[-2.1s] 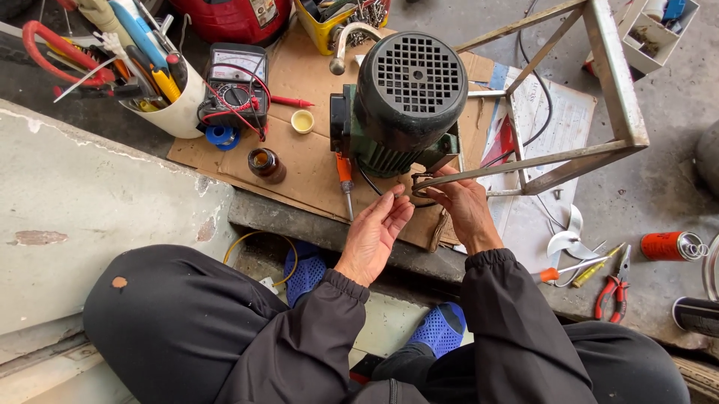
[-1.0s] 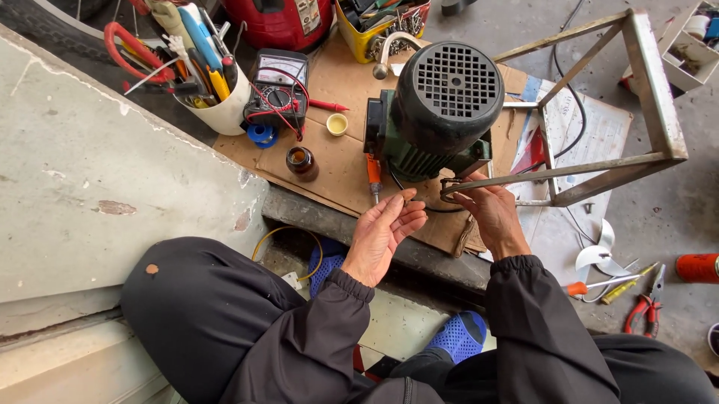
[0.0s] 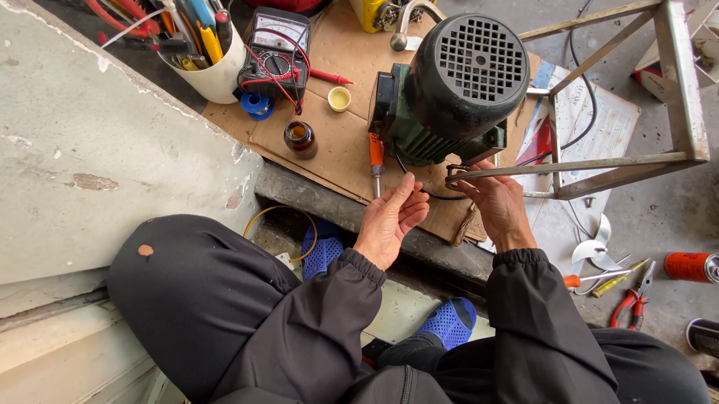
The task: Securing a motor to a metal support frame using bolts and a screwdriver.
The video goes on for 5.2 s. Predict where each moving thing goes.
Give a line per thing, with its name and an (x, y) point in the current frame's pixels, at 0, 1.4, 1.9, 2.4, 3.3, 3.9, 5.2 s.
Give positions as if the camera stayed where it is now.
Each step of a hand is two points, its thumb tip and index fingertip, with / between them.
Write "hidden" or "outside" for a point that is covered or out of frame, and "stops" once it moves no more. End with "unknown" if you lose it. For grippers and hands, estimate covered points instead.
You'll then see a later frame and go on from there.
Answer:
left hand: (408, 179)/(417, 187) (438, 171)/(431, 170) (449, 162)/(442, 165) (450, 166)/(427, 164) (452, 172)/(452, 171) (450, 172)/(452, 173) (462, 167)/(457, 165)

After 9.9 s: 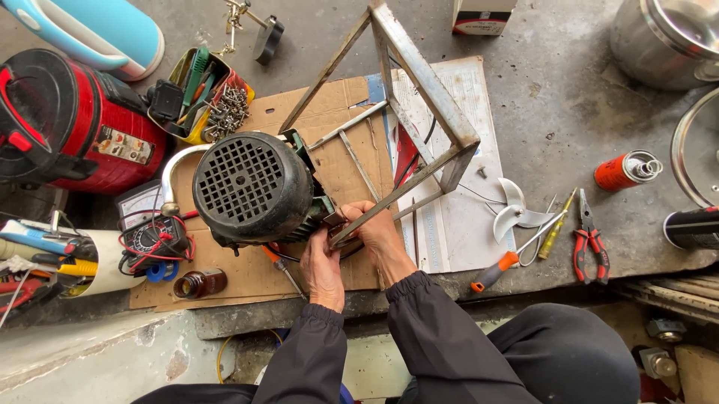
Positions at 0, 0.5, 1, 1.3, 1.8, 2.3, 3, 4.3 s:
left hand: (323, 227)/(327, 222) (325, 226)/(329, 222) (325, 224)/(327, 219) (326, 223)/(327, 219) (331, 229)/(334, 223) (330, 221)/(337, 217) (338, 218)/(347, 216) (351, 209)/(354, 214)

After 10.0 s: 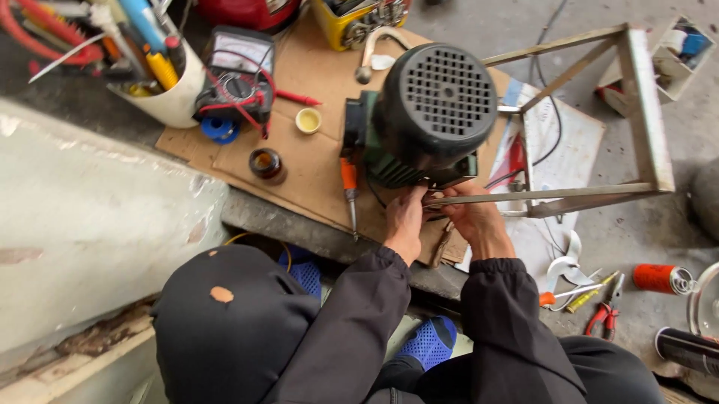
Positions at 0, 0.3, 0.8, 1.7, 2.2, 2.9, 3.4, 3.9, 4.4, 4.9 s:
left hand: (426, 183)/(421, 191) (423, 183)/(426, 186) (425, 187)/(429, 175) (432, 187)/(422, 184) (434, 180)/(425, 181) (435, 183)/(422, 184) stops
right hand: (445, 179)/(453, 181) (443, 176)/(452, 174) (446, 188)/(445, 175) (443, 178)/(449, 182) (445, 178)/(451, 180) (444, 180)/(451, 185) (442, 179)/(443, 178) (439, 177)/(440, 177) (437, 174)/(439, 179) (443, 181)/(446, 177)

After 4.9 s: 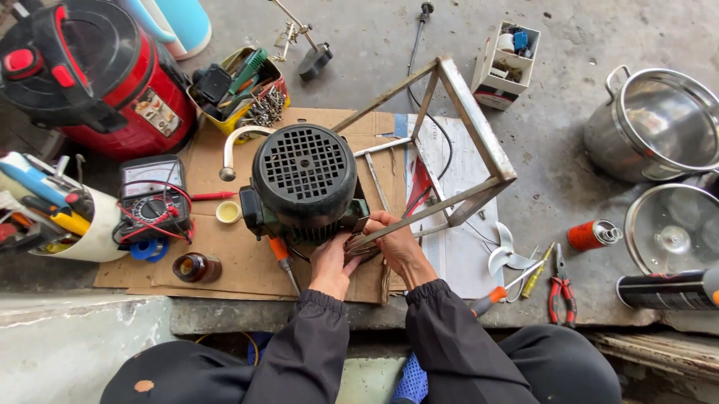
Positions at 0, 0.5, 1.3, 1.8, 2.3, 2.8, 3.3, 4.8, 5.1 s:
right hand: (359, 222)/(363, 217) (362, 220)/(368, 227) (359, 217)/(366, 223) (359, 219)/(368, 224) (358, 219)/(367, 225) (354, 223)/(360, 221) (363, 224)/(370, 224) (362, 246)/(350, 218) (355, 246)/(341, 219)

